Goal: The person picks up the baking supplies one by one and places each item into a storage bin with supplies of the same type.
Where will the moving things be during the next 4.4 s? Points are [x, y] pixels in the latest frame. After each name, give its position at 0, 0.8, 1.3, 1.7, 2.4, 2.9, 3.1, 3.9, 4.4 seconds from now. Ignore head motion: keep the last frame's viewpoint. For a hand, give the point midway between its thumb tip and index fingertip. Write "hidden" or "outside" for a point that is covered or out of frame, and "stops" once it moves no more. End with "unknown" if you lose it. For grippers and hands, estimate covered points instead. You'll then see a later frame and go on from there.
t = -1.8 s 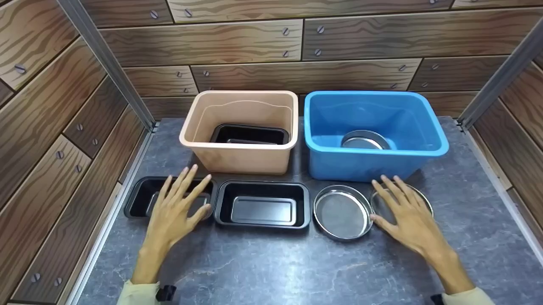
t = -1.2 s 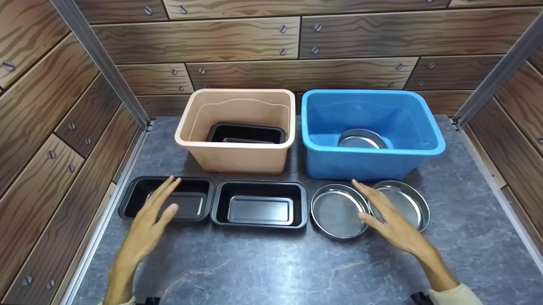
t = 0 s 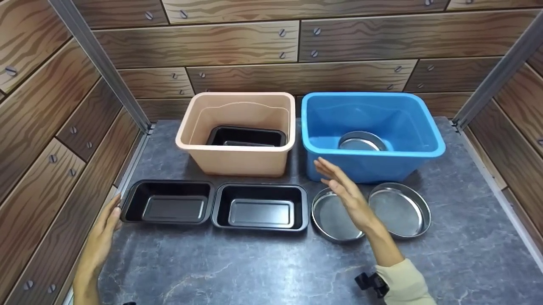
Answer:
black rectangular loaf pan: [169, 202] [169, 202] [169, 202] [169, 202] [169, 203] [163, 205] [162, 207] [140, 193] [133, 164]
left hand: [132, 203] [128, 212] [137, 211] [140, 210] [143, 213] [134, 216] [130, 215] [104, 212] [96, 191]
right hand: [331, 174] [308, 161] [300, 155] [292, 149] stops

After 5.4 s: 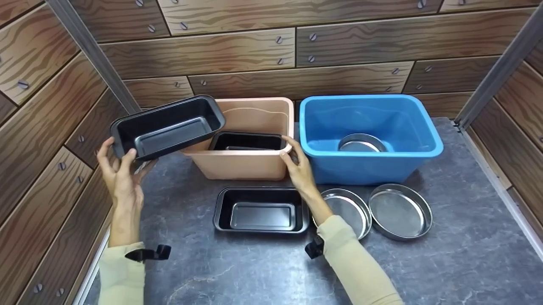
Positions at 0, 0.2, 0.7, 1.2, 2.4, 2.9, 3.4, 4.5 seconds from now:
black rectangular loaf pan: [168, 129] [176, 127] [196, 127] [208, 128] [217, 131] [232, 132] [239, 135] [248, 144]
left hand: [138, 149] [146, 142] [171, 136] [187, 133] [200, 127] [217, 126] [222, 130] [223, 133]

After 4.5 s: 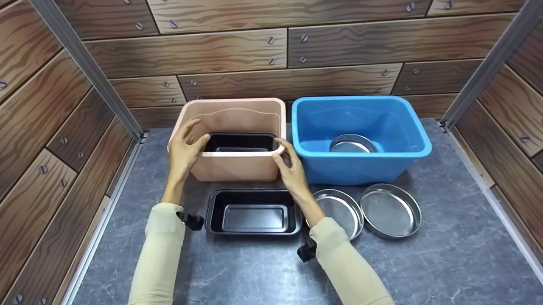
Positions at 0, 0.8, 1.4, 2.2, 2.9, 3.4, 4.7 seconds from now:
black rectangular loaf pan: [254, 212] [254, 212] [254, 212] [254, 212] [254, 212] [254, 212] [234, 207]
left hand: [215, 134] [207, 144] [201, 163] [207, 190] [212, 209] [222, 217] [202, 211]

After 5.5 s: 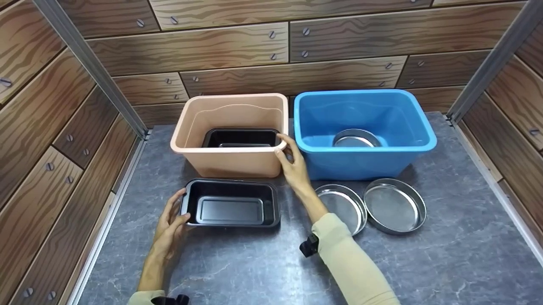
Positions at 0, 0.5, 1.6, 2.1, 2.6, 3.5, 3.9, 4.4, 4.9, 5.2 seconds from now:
black rectangular loaf pan: [230, 203] [226, 200] [211, 182] [203, 168] [197, 155] [197, 133] [201, 126] [207, 124] [211, 124] [216, 126]
left hand: [198, 205] [191, 203] [172, 192] [163, 185] [159, 176] [165, 154] [174, 143] [184, 137] [188, 133] [196, 131]

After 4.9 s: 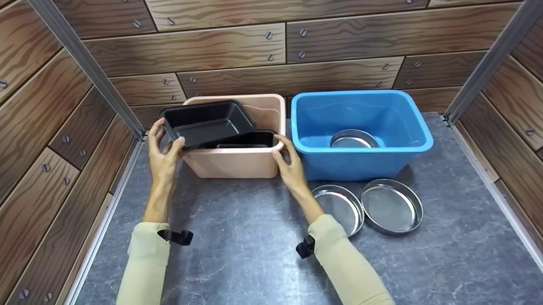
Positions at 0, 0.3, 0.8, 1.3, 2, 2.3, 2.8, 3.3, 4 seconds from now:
black rectangular loaf pan: [208, 125] [213, 127] [219, 131] [230, 133] [229, 137] [233, 136] stops
left hand: [184, 134] [193, 132] [204, 129] [213, 130] [221, 139] [222, 139] [220, 143] [262, 150] [300, 154]
right hand: [282, 148] [282, 148] [281, 148] [282, 148] [283, 149] [283, 149] [286, 151] [291, 163] [310, 176]

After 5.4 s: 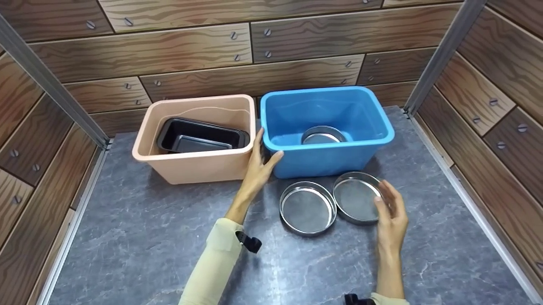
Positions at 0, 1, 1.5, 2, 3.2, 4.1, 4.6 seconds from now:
round steel sieve: [361, 197] [361, 197] [361, 197] [367, 196] [371, 190] [375, 177] [374, 170]
right hand: [385, 192] [390, 205] [387, 207] [394, 204] [397, 203] [404, 194] [404, 187]

